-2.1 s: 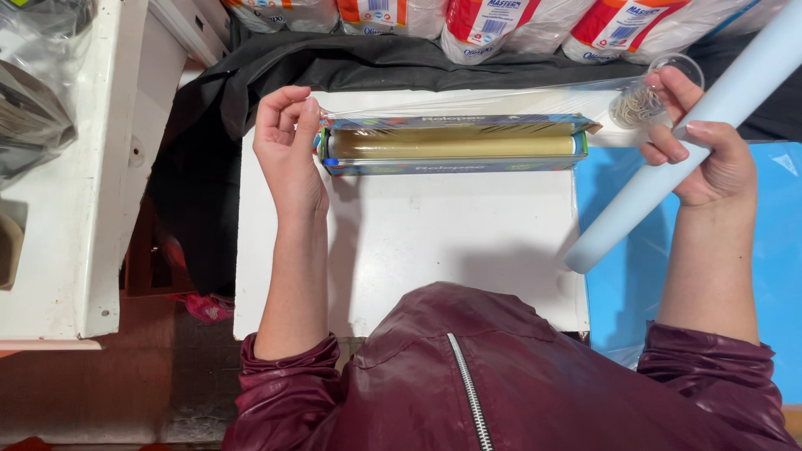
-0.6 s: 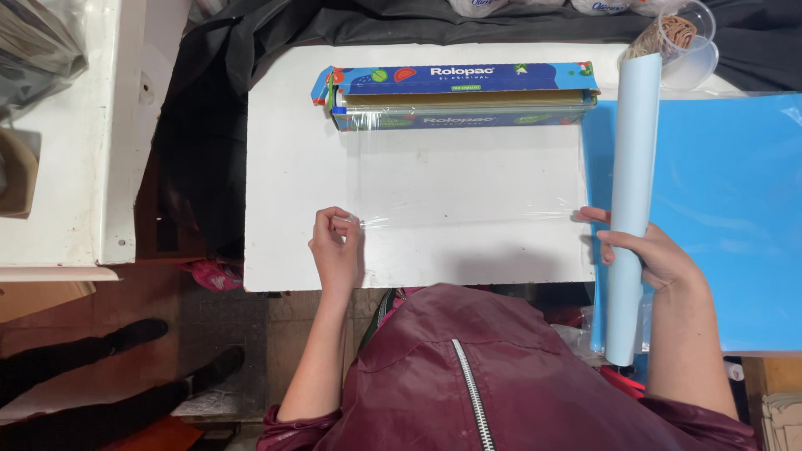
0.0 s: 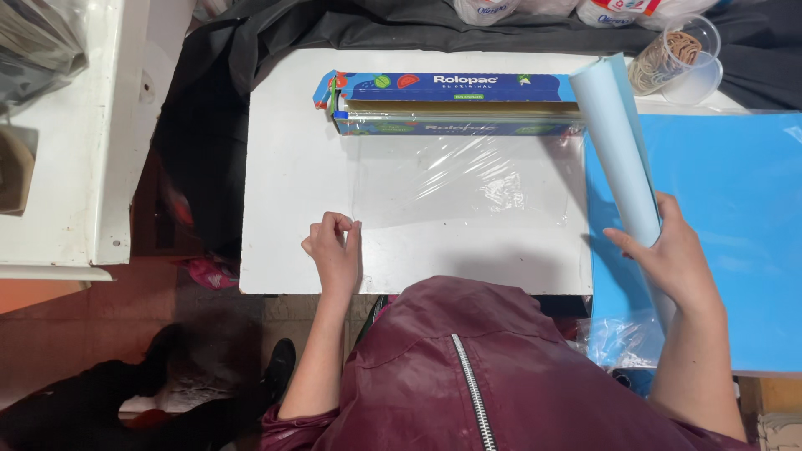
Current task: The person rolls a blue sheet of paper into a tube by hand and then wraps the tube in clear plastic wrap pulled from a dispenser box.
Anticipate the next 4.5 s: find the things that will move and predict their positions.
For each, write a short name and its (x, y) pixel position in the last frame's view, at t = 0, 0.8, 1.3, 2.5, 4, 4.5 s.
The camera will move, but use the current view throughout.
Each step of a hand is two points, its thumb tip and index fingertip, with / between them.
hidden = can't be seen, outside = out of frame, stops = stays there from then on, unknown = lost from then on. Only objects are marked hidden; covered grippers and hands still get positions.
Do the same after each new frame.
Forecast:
light blue rolled paper tube: (637, 200) (511, 202) (513, 203) (518, 205) (512, 201) (511, 201)
left hand: (355, 224)/(350, 233) (356, 222)/(350, 224) (419, 208)/(414, 176) (436, 209)/(437, 197) (438, 210)/(442, 188) (438, 209)/(443, 188)
right hand: (607, 232)/(642, 200) (495, 210)/(480, 180) (491, 214)/(478, 183) (346, 120)/(341, 115) (588, 120)/(582, 116) (579, 197)/(579, 207)

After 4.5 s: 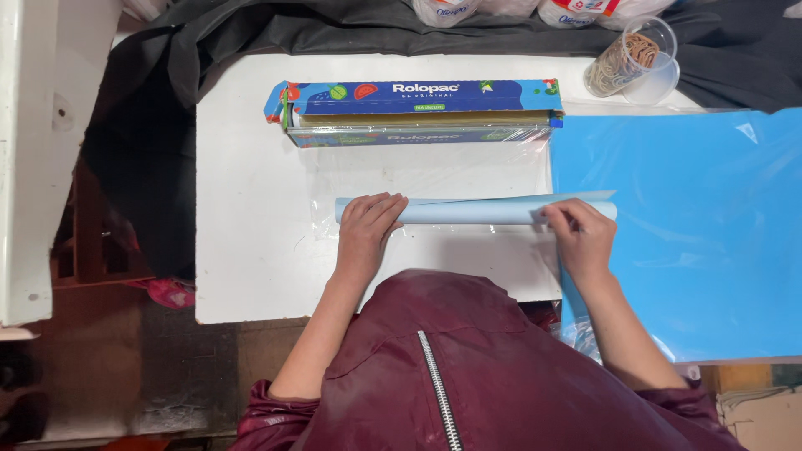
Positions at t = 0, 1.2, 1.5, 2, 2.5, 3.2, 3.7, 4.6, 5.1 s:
left hand: (403, 222)/(407, 199) (404, 219)/(406, 197) (403, 218)/(407, 196) (403, 218)/(407, 196) (404, 217)/(407, 195) (397, 214)/(398, 189) (333, 225)/(291, 186) (308, 210)/(305, 191) (375, 225)/(381, 212)
right hand: (544, 203)/(545, 213) (549, 221)/(551, 223) (550, 232)/(542, 213) (520, 219)/(529, 221) (519, 204)/(532, 190) (455, 220)/(448, 200) (458, 217)/(452, 201) (457, 212)/(453, 195) (459, 211)/(453, 193)

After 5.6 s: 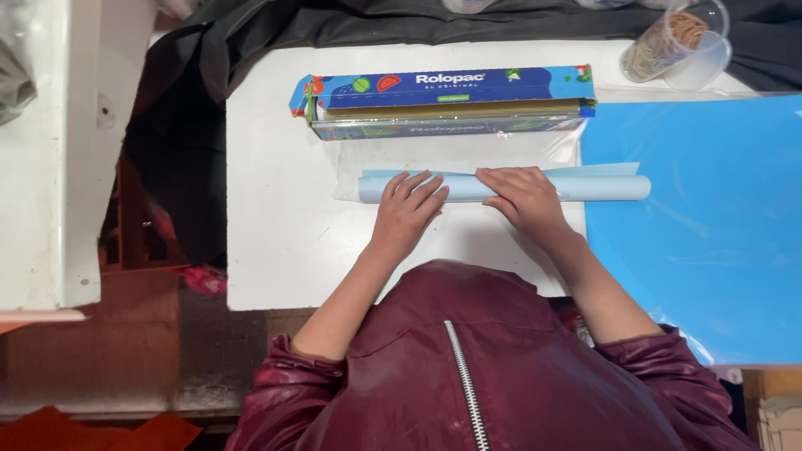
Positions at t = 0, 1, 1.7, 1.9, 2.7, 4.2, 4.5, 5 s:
light blue rolled paper tube: (504, 188) (501, 176) (504, 174) (503, 170) (504, 166) (501, 169) (502, 163) (506, 175)
left hand: (444, 208)/(449, 189) (441, 185)/(445, 164) (458, 186)/(462, 177) (456, 179)/(463, 168) (448, 177)/(462, 156) (445, 181)/(451, 156) (449, 183)/(454, 145) (445, 206)/(456, 154)
right hand: (483, 200)/(477, 175) (499, 176)/(501, 163) (510, 151)/(510, 152) (490, 186)/(502, 158) (514, 170)/(519, 146) (516, 179)/(523, 151) (517, 172)/(518, 143) (514, 183)/(511, 156)

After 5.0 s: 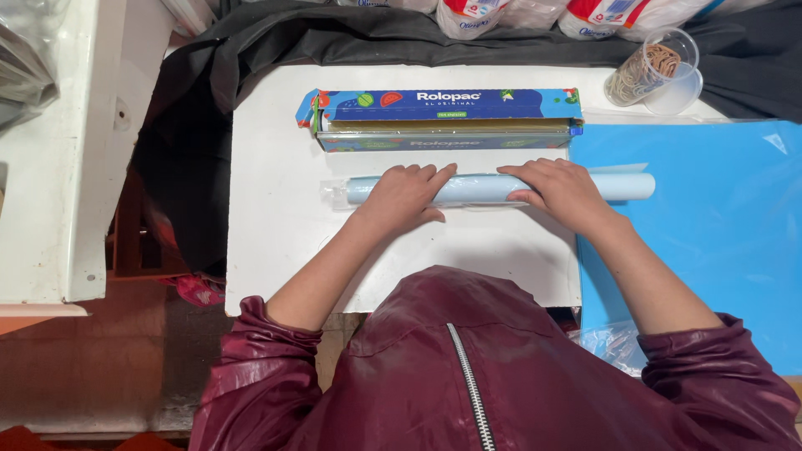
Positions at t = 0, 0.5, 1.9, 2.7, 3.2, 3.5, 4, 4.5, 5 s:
light blue rolled paper tube: (500, 188) (496, 212) (493, 213) (508, 205) (531, 204) (527, 204) (523, 209) (516, 212) (510, 205)
clear plastic wrap sheet: (454, 189) (450, 211) (453, 214) (454, 207) (459, 195) (460, 197) (460, 199) (453, 201) (446, 203)
left hand: (442, 216)/(453, 167) (431, 229)/(448, 199) (423, 232)/(442, 204) (411, 226)/(427, 200) (336, 196)/(344, 148) (360, 189)/(358, 189) (373, 206)/(363, 182) (362, 198)/(366, 204) (371, 188)/(382, 179)
right hand: (507, 195)/(505, 170) (484, 234)/(490, 216) (508, 221)/(508, 207) (530, 211)/(520, 193) (538, 219)/(533, 189) (534, 221)/(531, 189) (540, 231)/(528, 202) (535, 232)/(520, 209) (520, 210)/(514, 190)

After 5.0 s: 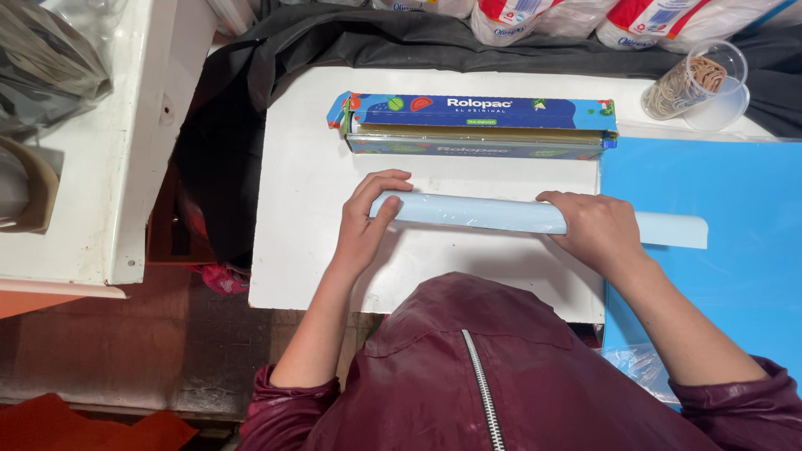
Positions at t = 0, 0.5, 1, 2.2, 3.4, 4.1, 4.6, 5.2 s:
light blue rolled paper tube: (539, 218) (512, 226) (449, 225) (443, 218) (436, 216) stops
clear plastic wrap sheet: (474, 213) (454, 227) (404, 228) (403, 216) stops
left hand: (401, 194)/(411, 185) (456, 251)/(446, 213) (418, 241)/(425, 223) (421, 234)/(432, 203) (363, 171)/(360, 144) (353, 151)/(350, 127) (330, 159)/(343, 128) (374, 131)/(361, 128)
right hand: (548, 223)/(542, 202) (524, 236)/(515, 219) (553, 228)/(547, 216) (541, 240)/(529, 222) (600, 165)/(622, 140) (589, 145)/(586, 135) (414, 138)/(408, 136) (492, 149)/(487, 137)

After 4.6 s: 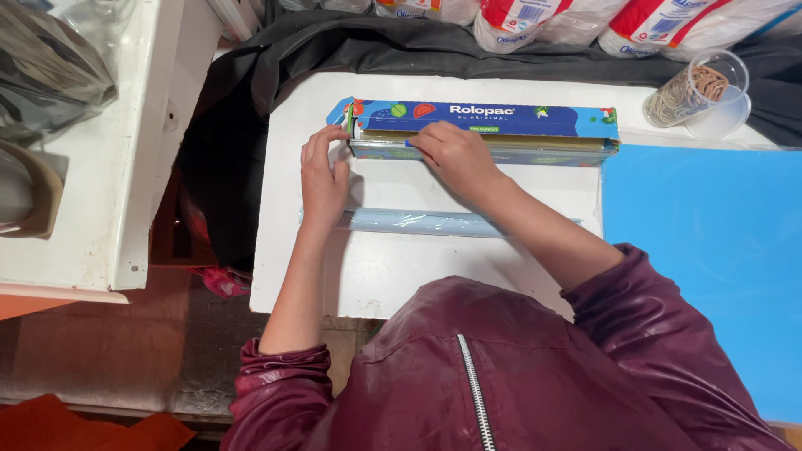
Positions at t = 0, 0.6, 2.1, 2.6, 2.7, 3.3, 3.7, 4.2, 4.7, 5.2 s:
blue Rolopac plastic wrap dispenser box: (479, 133) (479, 133) (479, 133) (479, 120) (484, 112) stops
clear plastic wrap sheet: hidden hidden (487, 144) (486, 122) (491, 110) (496, 102) (511, 78) (503, 132) (486, 186) (483, 190)
left hand: (334, 166)/(347, 136) (378, 139)/(365, 135) (368, 131)/(366, 136) (373, 108)/(378, 110) (368, 92)/(372, 99) (359, 82)/(361, 91) (363, 44)/(364, 56) (350, 132)/(344, 151) (366, 231)/(364, 241) (365, 234)/(363, 242)
right hand: (418, 146)/(412, 144) (495, 157)/(490, 145) (607, 142)/(625, 139) (614, 117)/(632, 118) (631, 100)/(645, 103) (655, 102)/(678, 107) (690, 61)/(717, 75) (711, 153)/(731, 161) (632, 243)/(645, 245) (612, 253)/(605, 234)

